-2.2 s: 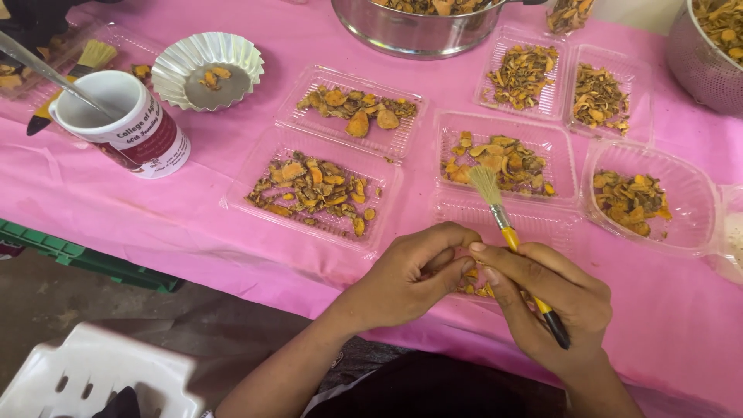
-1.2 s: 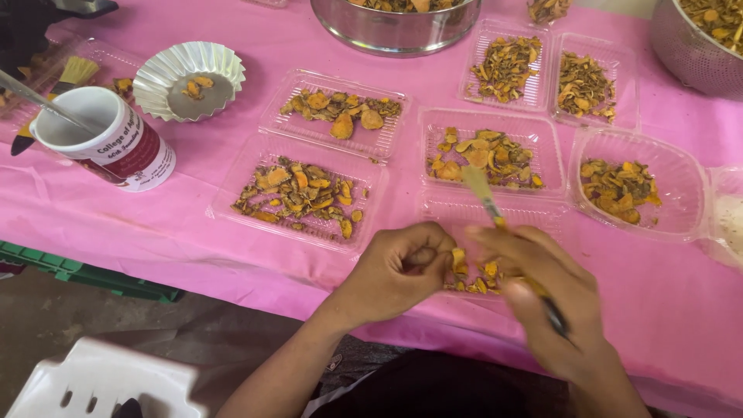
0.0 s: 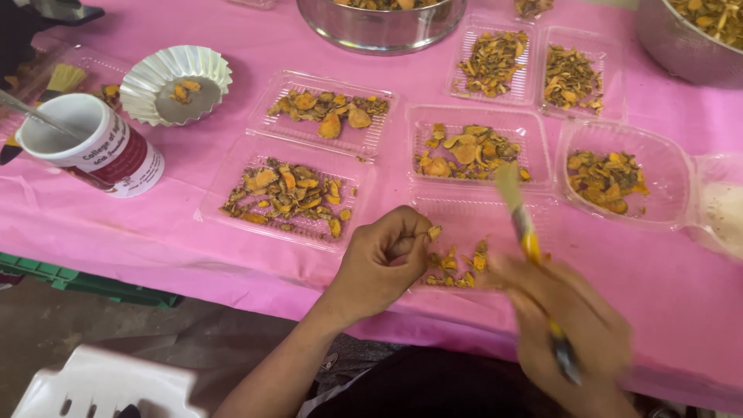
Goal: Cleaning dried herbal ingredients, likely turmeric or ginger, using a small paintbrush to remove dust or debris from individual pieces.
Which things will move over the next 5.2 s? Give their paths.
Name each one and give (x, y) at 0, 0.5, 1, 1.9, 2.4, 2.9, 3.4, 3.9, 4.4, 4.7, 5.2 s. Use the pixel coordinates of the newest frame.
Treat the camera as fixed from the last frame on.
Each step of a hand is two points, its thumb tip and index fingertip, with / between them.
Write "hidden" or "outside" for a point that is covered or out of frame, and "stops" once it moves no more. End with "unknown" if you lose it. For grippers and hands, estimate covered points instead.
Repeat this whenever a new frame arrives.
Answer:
yellow-handled paintbrush: (535, 258) (718, 160) (506, 228) (492, 231) (476, 305) (468, 303) (478, 307) (529, 300) (483, 221) (492, 215) (561, 252)
small dried turmeric piece: hidden hidden hidden (445, 249) (431, 230) (431, 231) (432, 232) (432, 234) (429, 245) (436, 240) (436, 244)
left hand: (429, 244)/(424, 256) (432, 249)/(438, 239) (432, 256)/(437, 256) (435, 252)/(434, 263) (432, 235)/(435, 243) (429, 237)/(433, 243) (425, 241)/(430, 247) (426, 239)/(422, 254) (424, 237)/(419, 254) (431, 250)/(430, 256) (427, 260)/(416, 263)
right hand: (501, 288)/(490, 283) (633, 174)/(636, 171) (517, 278)/(465, 265) (464, 255)/(453, 242) (510, 351)/(485, 310) (491, 352)/(469, 306) (497, 364)/(473, 311) (548, 341)/(516, 306) (439, 253)/(432, 240) (444, 248)/(439, 239) (570, 297)/(534, 244)

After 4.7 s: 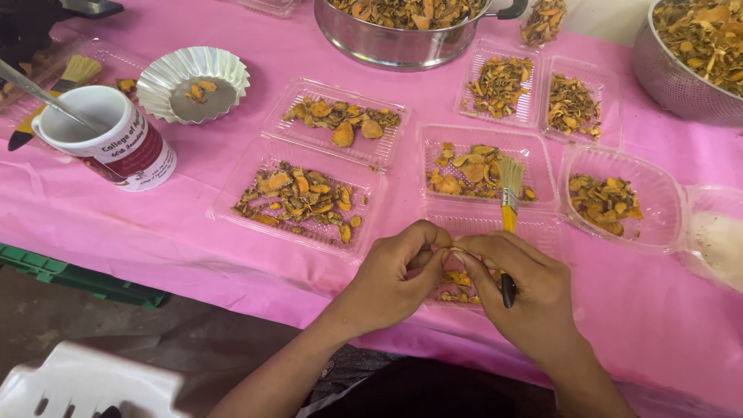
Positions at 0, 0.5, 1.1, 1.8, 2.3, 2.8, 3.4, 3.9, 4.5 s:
yellow-handled paintbrush: (510, 226) (582, 264) (503, 323) (518, 280) (571, 228) (582, 222) (508, 234) (522, 238) (520, 235)
left hand: (448, 258)/(447, 263) (442, 267)/(434, 269) (437, 261)/(431, 263) (439, 267)/(432, 265) (455, 265)/(452, 246) (437, 265)/(457, 248) (435, 262)/(445, 254) (445, 262)/(453, 264) (451, 270)/(448, 276)
right hand: (461, 257)/(457, 247) (592, 307)/(553, 256) (542, 376)/(492, 322) (529, 305)/(511, 283) (553, 234)/(544, 235) (568, 260)/(535, 238) (473, 273)/(466, 275) (475, 267)/(475, 255) (480, 262)/(477, 260)

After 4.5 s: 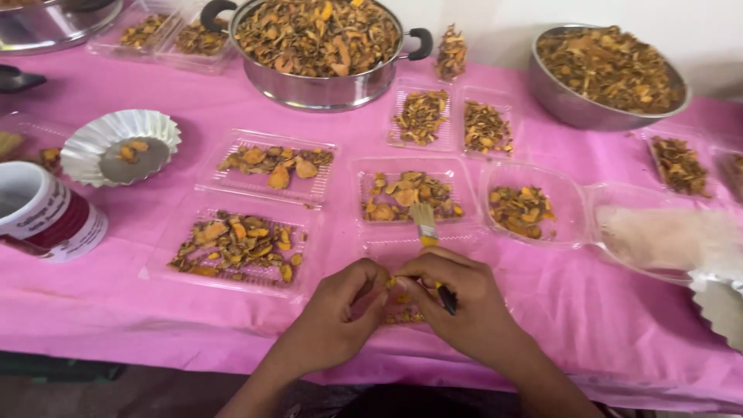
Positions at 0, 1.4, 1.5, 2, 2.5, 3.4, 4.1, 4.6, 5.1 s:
yellow-handled paintbrush: (432, 251) (474, 227) (485, 231) (476, 248) (448, 248) (432, 245) (447, 316) (445, 318) (458, 335)
small dark turmeric piece: hidden hidden hidden hidden (412, 280) (383, 271) hidden hidden hidden
left hand: (383, 292)/(380, 298) (387, 280)/(386, 274) (382, 279)/(383, 272) (386, 287)/(386, 287) (399, 302)/(400, 295) (379, 286)/(376, 281) (389, 307)/(374, 301) (384, 303)/(377, 302) (377, 292)/(377, 298)
right hand: (401, 281)/(398, 280) (449, 261)/(433, 250) (467, 272)/(442, 260) (467, 296)/(453, 296) (422, 287)/(414, 281) (412, 267)/(397, 255) (484, 327)/(452, 316) (493, 345)/(455, 317) (482, 368)/(449, 325)

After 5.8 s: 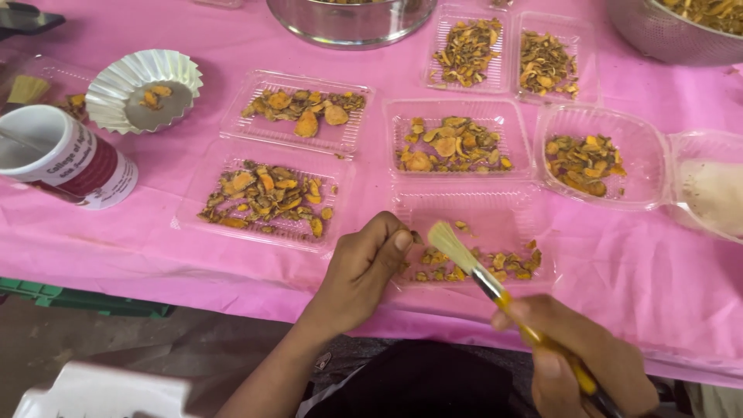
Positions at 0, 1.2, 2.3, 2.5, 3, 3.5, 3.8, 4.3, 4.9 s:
yellow-handled paintbrush: (515, 312) (556, 194) (534, 210) (540, 212) (547, 201) (520, 215) (482, 219) (504, 221) (476, 303)
small dried turmeric piece: hidden hidden hidden hidden hidden (466, 236) (430, 243) (423, 238) (415, 239)
left hand: (407, 237)/(410, 259) (425, 260)/(429, 264) (432, 253)/(429, 262) (433, 253)/(429, 262) (433, 253)/(430, 263) (436, 255)/(440, 252) (422, 254)/(431, 254) (418, 244)/(408, 258) (421, 240)/(423, 252)
right hand: (521, 327)/(510, 328) (548, 220)/(531, 210) (517, 269)/(501, 266) (520, 272)/(502, 261) (512, 263)/(496, 250) (473, 247)/(476, 242) (443, 243)/(446, 243) (502, 255)/(488, 215) (505, 341)/(481, 300)

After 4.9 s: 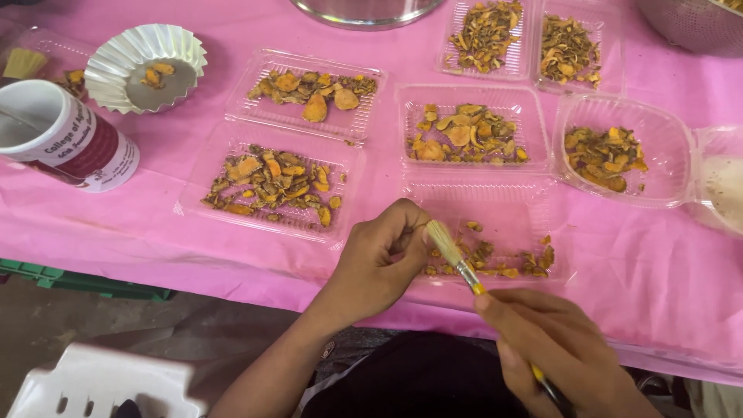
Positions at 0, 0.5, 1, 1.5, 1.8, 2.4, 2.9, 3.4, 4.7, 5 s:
yellow-handled paintbrush: (489, 302) (520, 254) (480, 220) (482, 216) (520, 301) (539, 240) (643, 136) (534, 213) (477, 206) (472, 206)
small dried turmeric piece: (426, 233) (440, 240) (449, 247) (435, 233) (433, 235) (440, 235) hidden hidden hidden hidden
left hand: (432, 235)/(434, 247) (434, 243)/(429, 258) (438, 252)/(435, 254) (429, 249)/(417, 255) (431, 250)/(422, 259) (430, 249)/(425, 256) (428, 249)/(432, 239) (425, 241)/(432, 239) (434, 247)/(437, 254) (423, 251)/(422, 254)
right hand: (517, 342)/(494, 299) (499, 281)/(479, 263) (461, 246)/(456, 242) (484, 242)/(471, 219) (534, 323)/(513, 293) (525, 266)/(497, 250) (611, 162)/(606, 163) (539, 256)/(511, 233) (448, 240)/(445, 242) (444, 235)/(437, 235)

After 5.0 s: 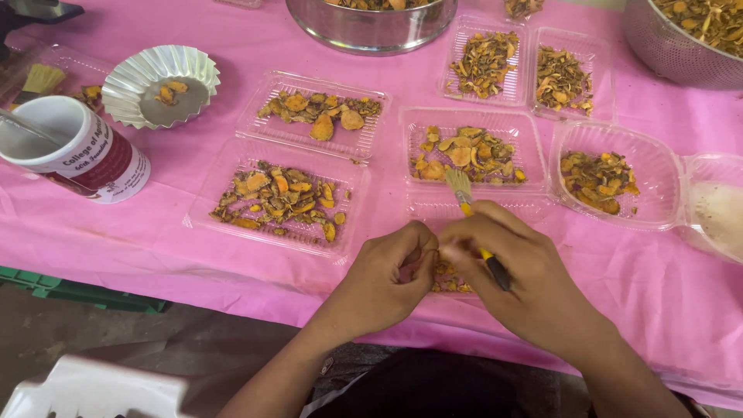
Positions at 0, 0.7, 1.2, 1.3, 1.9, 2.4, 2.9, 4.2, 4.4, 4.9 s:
yellow-handled paintbrush: (475, 223) (478, 324) (496, 333) (526, 277) (465, 244) (484, 231) (528, 324) (583, 221) (715, 138) (517, 219)
small dried turmeric piece: (440, 249) (431, 243) (425, 239) (429, 242) (435, 249) (440, 256) (437, 246) hidden hidden hidden
left hand: (426, 265)/(425, 269) (422, 253)/(416, 253) (426, 251)/(418, 252) (428, 252)/(419, 257) (425, 268)/(418, 278) (430, 270)/(431, 277) (431, 262)/(428, 267) (434, 262)/(436, 243) stops
right hand: (448, 250)/(441, 250) (497, 356)/(472, 318) (498, 361)/(487, 335) (494, 312)/(470, 289) (445, 284)/(431, 265) (447, 263)/(448, 254) (556, 386)/(525, 327) (569, 230)/(559, 239) (668, 148)/(669, 149) (512, 270)/(477, 252)

